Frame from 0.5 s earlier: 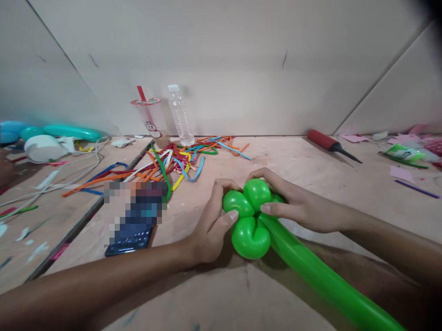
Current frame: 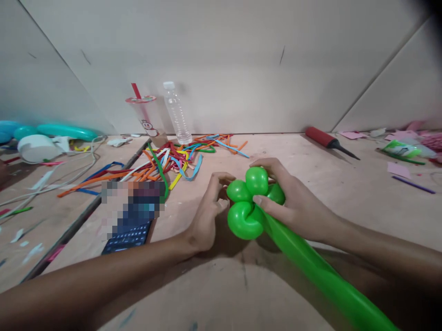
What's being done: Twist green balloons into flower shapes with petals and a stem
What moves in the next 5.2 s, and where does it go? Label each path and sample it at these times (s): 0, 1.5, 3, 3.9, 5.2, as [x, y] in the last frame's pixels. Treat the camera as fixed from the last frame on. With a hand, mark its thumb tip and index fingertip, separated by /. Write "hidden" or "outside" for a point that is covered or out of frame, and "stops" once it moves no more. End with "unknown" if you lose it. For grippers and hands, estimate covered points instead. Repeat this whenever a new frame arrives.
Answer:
long green twisted balloon: [273, 226] [276, 225] [262, 211] [259, 197] [238, 212]
left hand: [233, 197]/[236, 183] [243, 197]/[239, 193] [243, 198]/[235, 184] [232, 178]/[223, 169] [248, 189]/[236, 166]
right hand: [255, 200]/[249, 171] [251, 203]/[245, 174] [254, 206]/[251, 190] [248, 194]/[238, 186] [261, 195]/[276, 190]

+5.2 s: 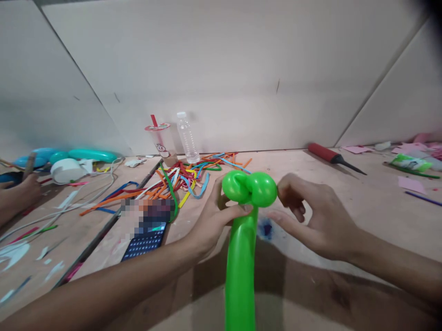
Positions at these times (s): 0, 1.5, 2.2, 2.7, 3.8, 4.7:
long green twisted balloon: [244, 230] [240, 237] [238, 239] [233, 241] [234, 247] [241, 241]
left hand: [253, 208]/[241, 185] [250, 209]/[244, 194] [250, 210]/[244, 194] [255, 220]/[248, 192] [245, 206]/[235, 203] [245, 204]/[234, 205]
right hand: [265, 213]/[279, 208] [261, 199]/[254, 195] [263, 200]/[256, 200] [250, 221]/[253, 215] [265, 231]/[246, 217] [263, 233]/[254, 220]

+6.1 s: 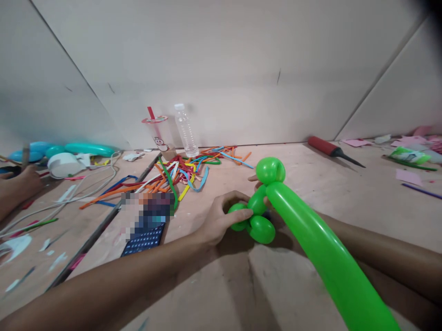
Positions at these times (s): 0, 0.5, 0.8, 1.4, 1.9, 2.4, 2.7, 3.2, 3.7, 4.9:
long green twisted balloon: [290, 211] [281, 206] [284, 202] [271, 197] [278, 209] [270, 210] [266, 216] [268, 202] [257, 183] [263, 233]
left hand: [256, 211]/[253, 204] [244, 192]/[242, 180] [255, 214]/[255, 181] [274, 224]/[269, 194] [265, 223]/[260, 221] [256, 216]/[257, 216] [254, 223]/[254, 219] [247, 215]/[245, 208] [230, 198]/[217, 183] [239, 231]/[247, 223]

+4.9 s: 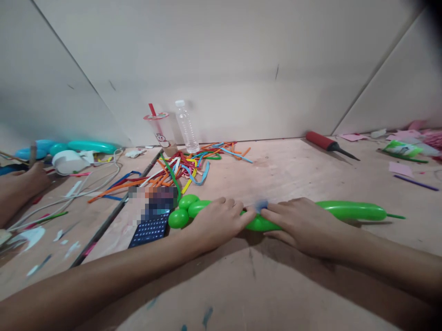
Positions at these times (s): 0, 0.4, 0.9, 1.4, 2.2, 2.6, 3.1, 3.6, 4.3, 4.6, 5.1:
long green twisted balloon: [261, 222] [263, 222] [267, 216] [271, 218] [373, 115] [326, 168] [288, 238] [269, 224] [265, 208] [265, 210] [264, 205]
left hand: [239, 220]/[247, 213] [240, 222]/[247, 214] [245, 216]/[250, 208] [256, 230]/[255, 208] [261, 193]/[255, 154] [256, 210]/[257, 193] [258, 236]/[265, 215] [226, 236]/[234, 224] [217, 208]/[216, 201] [209, 203]/[209, 198] [195, 190]/[195, 186]
right hand: [272, 229]/[266, 223] [271, 228]/[268, 219] [281, 225]/[282, 219] [292, 227]/[298, 221] [298, 150]/[303, 136] [368, 158]/[335, 144] [279, 211]/[271, 211] [264, 235]/[265, 223] [272, 213]/[277, 213] [273, 215]/[277, 214] [274, 212]/[277, 208]

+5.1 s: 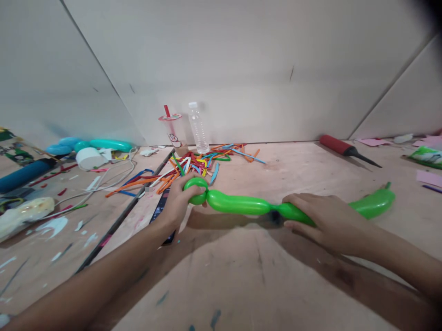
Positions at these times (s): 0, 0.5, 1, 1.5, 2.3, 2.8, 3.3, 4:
long green twisted balloon: [276, 209] [268, 224] [264, 216] [252, 195] [233, 181] [243, 194] [260, 217] [260, 239]
left hand: [206, 189]/[206, 186] [240, 233]/[249, 208] [225, 221]/[235, 205] [212, 201]/[215, 186] [198, 186]/[197, 176] [215, 206]/[219, 187] [227, 221]/[230, 214] [242, 243]/[246, 235]
right hand: [286, 216]/[289, 213] [277, 234]/[279, 235] [284, 220]/[284, 222] [289, 207]/[291, 207] [301, 187]/[307, 199] [291, 210]/[283, 185] [286, 221]/[286, 218] [271, 250]/[273, 244]

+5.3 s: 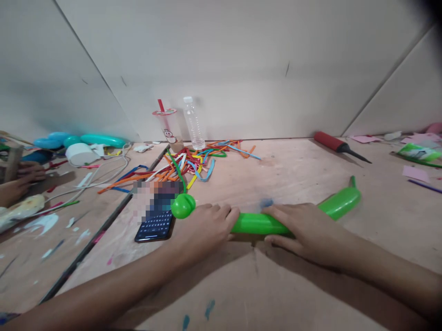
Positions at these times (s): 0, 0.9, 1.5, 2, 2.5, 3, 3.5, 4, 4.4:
long green twisted balloon: [259, 224] [259, 219] [259, 227] [256, 204] [349, 123] [264, 195] [245, 231] [241, 230] [238, 230]
left hand: [229, 228]/[230, 217] [229, 219]/[225, 215] [239, 234]/[236, 226] [240, 225]/[231, 212] [250, 183]/[250, 152] [275, 196]/[275, 212] [281, 212]/[281, 199] [276, 224]/[274, 190] [274, 228]/[274, 190]
right hand: [270, 235]/[267, 220] [263, 228]/[265, 219] [259, 238]/[264, 231] [272, 206]/[268, 193] [290, 159]/[268, 141] [278, 179]/[269, 163] [271, 205]/[250, 196] [267, 214]/[256, 194] [268, 222]/[257, 206]

